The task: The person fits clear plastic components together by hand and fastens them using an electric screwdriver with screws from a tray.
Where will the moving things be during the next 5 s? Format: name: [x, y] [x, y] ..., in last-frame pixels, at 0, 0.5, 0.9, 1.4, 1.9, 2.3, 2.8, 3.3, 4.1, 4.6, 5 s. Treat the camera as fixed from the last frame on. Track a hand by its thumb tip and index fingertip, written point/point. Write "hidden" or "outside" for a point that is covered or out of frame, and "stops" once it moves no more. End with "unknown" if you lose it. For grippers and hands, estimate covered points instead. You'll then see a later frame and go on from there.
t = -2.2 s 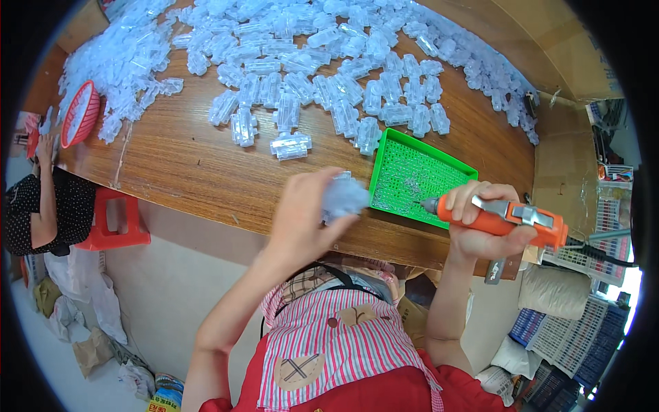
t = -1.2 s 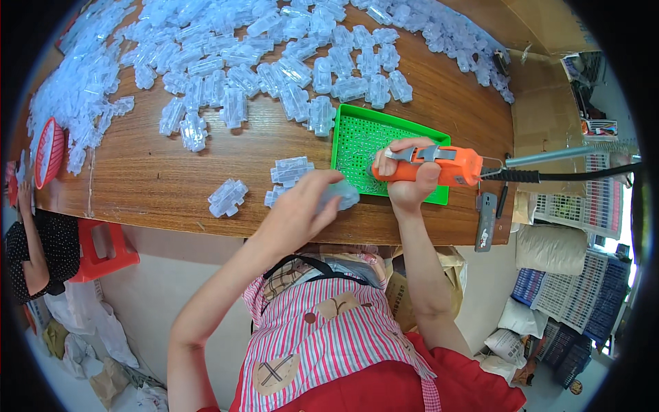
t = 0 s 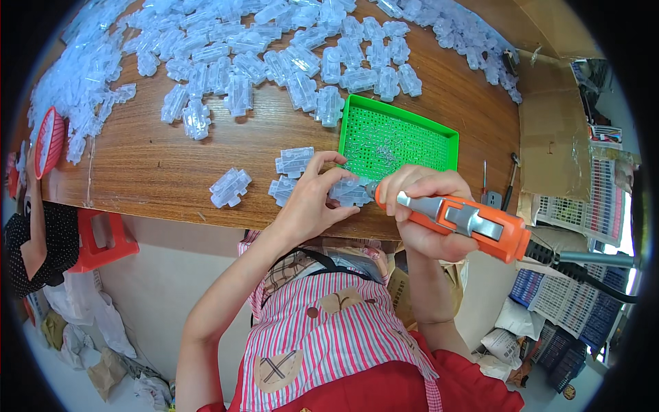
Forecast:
orange electric screwdriver: [458, 219] [434, 224] [490, 185] [465, 165] [442, 160] [436, 154] [444, 157] [489, 210] [448, 211] [460, 208] [448, 206]
clear plastic component: [350, 192] [348, 192] [272, 156] [250, 149] stops
clear plastic component: [239, 95] [239, 95] [239, 95] [242, 101] [293, 146] [336, 185] [322, 193] [365, 190] [357, 188] stops
left hand: [353, 209]/[352, 178] [352, 208]/[353, 177] [287, 176]/[262, 146] [230, 101]/[247, 84] [279, 160]/[284, 127] [325, 205]/[328, 167] [324, 208]/[322, 178] [366, 205]/[370, 157] [370, 204]/[357, 155] stops
right hand: [475, 267]/[411, 189] [426, 259]/[382, 183] [520, 210]/[456, 154] [476, 176]/[426, 140] [445, 166]/[405, 138] [438, 158]/[398, 135] [451, 164]/[406, 137] [517, 235]/[459, 177] [439, 240]/[396, 181] [478, 245]/[410, 174] [459, 238]/[399, 173]

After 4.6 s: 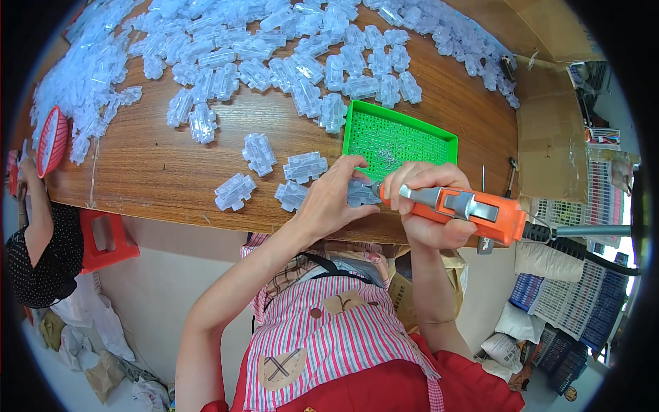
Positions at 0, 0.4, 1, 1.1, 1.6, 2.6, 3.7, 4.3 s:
orange electric screwdriver: [458, 209] [447, 207] [435, 211] [444, 193] [469, 169] [432, 152] [467, 199] [431, 214]
clear plastic component: [361, 192] [360, 192] [360, 193] [362, 192] [297, 161] [284, 150] stops
clear plastic component: [203, 124] [203, 124] [203, 124] [203, 124] [203, 124] [354, 201] [353, 194] [351, 191]
left hand: [371, 209]/[361, 162] [371, 208]/[359, 162] [373, 206]/[364, 165] [372, 207]/[367, 168] [307, 160]/[293, 131] [346, 208]/[368, 172] [360, 210]/[350, 148] [362, 207]/[352, 154]
right hand: [476, 243]/[411, 178] [458, 237]/[400, 177] [416, 238]/[383, 183] [455, 221]/[399, 171] [489, 175]/[436, 142] [417, 145]/[395, 138] [474, 212]/[416, 167] [384, 229]/[375, 185]

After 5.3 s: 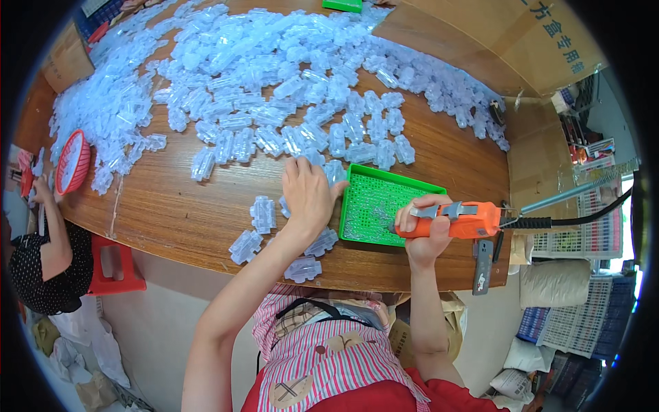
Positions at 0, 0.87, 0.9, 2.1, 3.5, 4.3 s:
orange electric screwdriver: [451, 220] [429, 206] [429, 207] [445, 257] [442, 193] [429, 202]
clear plastic component: [335, 173] [342, 253] [342, 252] [357, 243] [223, 214] [233, 209]
clear plastic component: [314, 163] [314, 163] [314, 163] [314, 163] [314, 163] [339, 253]
left hand: [338, 183]/[315, 175] [362, 283]/[361, 267] [364, 285]/[364, 265] [354, 260]/[351, 219] [230, 221]/[218, 199] [343, 266]/[341, 250]
right hand: [445, 222]/[420, 200] [411, 202]/[402, 196] [411, 201]/[402, 195] [442, 271]/[403, 231] [438, 193]/[420, 165] [426, 210]/[396, 183]

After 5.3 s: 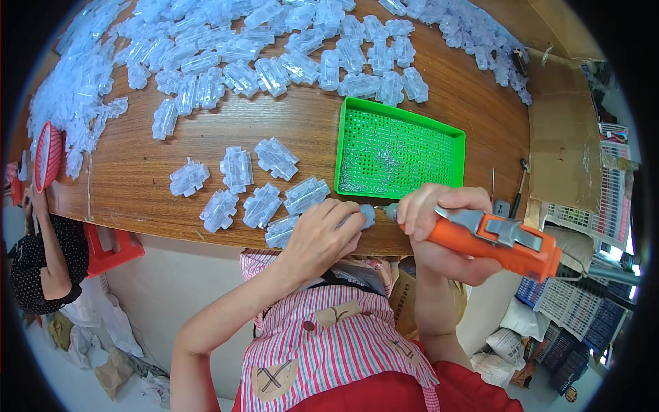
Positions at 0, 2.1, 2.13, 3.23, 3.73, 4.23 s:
orange electric screwdriver: [486, 239] [496, 201] [494, 200] [456, 164] [454, 165] [447, 169]
clear plastic component: [359, 216] [216, 145] [210, 147] hidden [220, 161] [220, 161]
clear plastic component: [210, 88] [210, 88] [210, 88] [260, 153] [366, 229] [361, 223]
left hand: [355, 238]/[360, 220] [224, 166]/[203, 136] [221, 168]/[202, 136] [261, 175]/[242, 136] [362, 242]/[352, 219] [351, 237]/[357, 203]
right hand: [508, 281]/[445, 193] [523, 240]/[470, 161] [519, 238]/[465, 161] [464, 182]/[412, 137] [458, 182]/[411, 139] [448, 185]/[407, 144]

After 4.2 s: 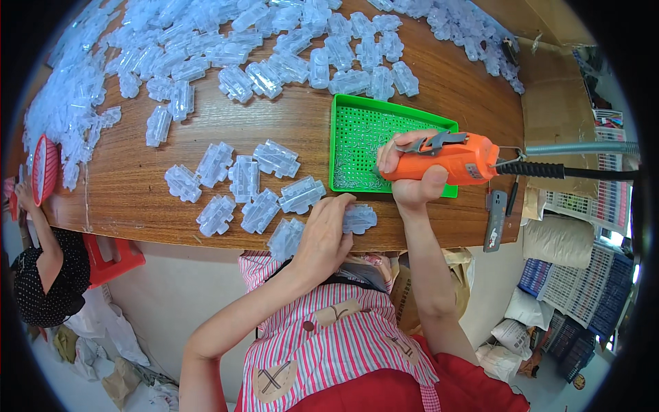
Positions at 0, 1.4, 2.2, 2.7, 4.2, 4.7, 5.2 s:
orange electric screwdriver: [441, 159] [478, 244] [446, 243] [414, 237] [493, 58] stops
clear plastic component: [285, 238] [285, 238] [285, 238] [285, 238] [285, 238] [285, 238] [312, 222]
clear plastic component: [357, 218] [349, 229] [356, 220] [353, 219] [430, 357] [353, 224] [372, 231]
left hand: [349, 233]/[352, 199] [347, 242]/[354, 211] [362, 234]/[352, 189] [364, 229]/[352, 186] outside [284, 243]/[249, 222] [295, 235]/[279, 204]
right hand: [442, 175]/[400, 137] [505, 296]/[449, 208] [466, 284]/[406, 206] [425, 269]/[382, 210] outside [337, 217]/[345, 189] [344, 229]/[357, 199]

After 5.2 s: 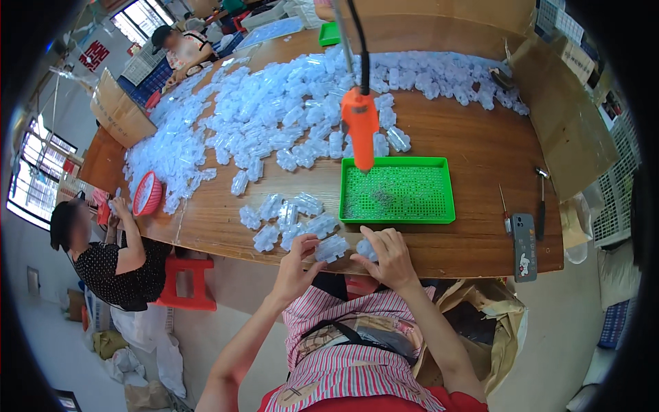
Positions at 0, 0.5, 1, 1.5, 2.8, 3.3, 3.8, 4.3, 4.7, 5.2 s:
clear plastic component: [322, 225] [322, 225] [322, 225] [322, 225] [323, 229] [373, 255] [449, 242] [433, 237] stops
clear plastic component: [331, 248] [358, 247] [362, 244] [362, 241] [369, 238] stops
clear plastic component: [293, 235] [293, 235] [293, 235] [293, 235] [293, 235] [293, 235] [297, 236] [355, 262] [468, 244] [465, 240]
clear plastic component: [368, 248] [399, 244] [396, 240] [409, 244] [400, 235] stops
left hand: [322, 263]/[310, 235] [343, 260]/[348, 238] [351, 258]/[352, 233] [350, 261]/[350, 234] [322, 245]/[314, 220] [364, 271]/[363, 242] [302, 250]/[290, 223] [346, 248]/[352, 246] [360, 258]/[352, 225] [343, 242]/[332, 208]
right hand: [356, 256]/[363, 230] [398, 242]/[408, 239] [396, 255]/[410, 233] [410, 255]/[414, 239] [388, 286]/[380, 262] [406, 251]/[399, 246] [461, 237]/[468, 231] [422, 247]/[427, 234] [474, 238]/[479, 231] [479, 239]/[488, 230]

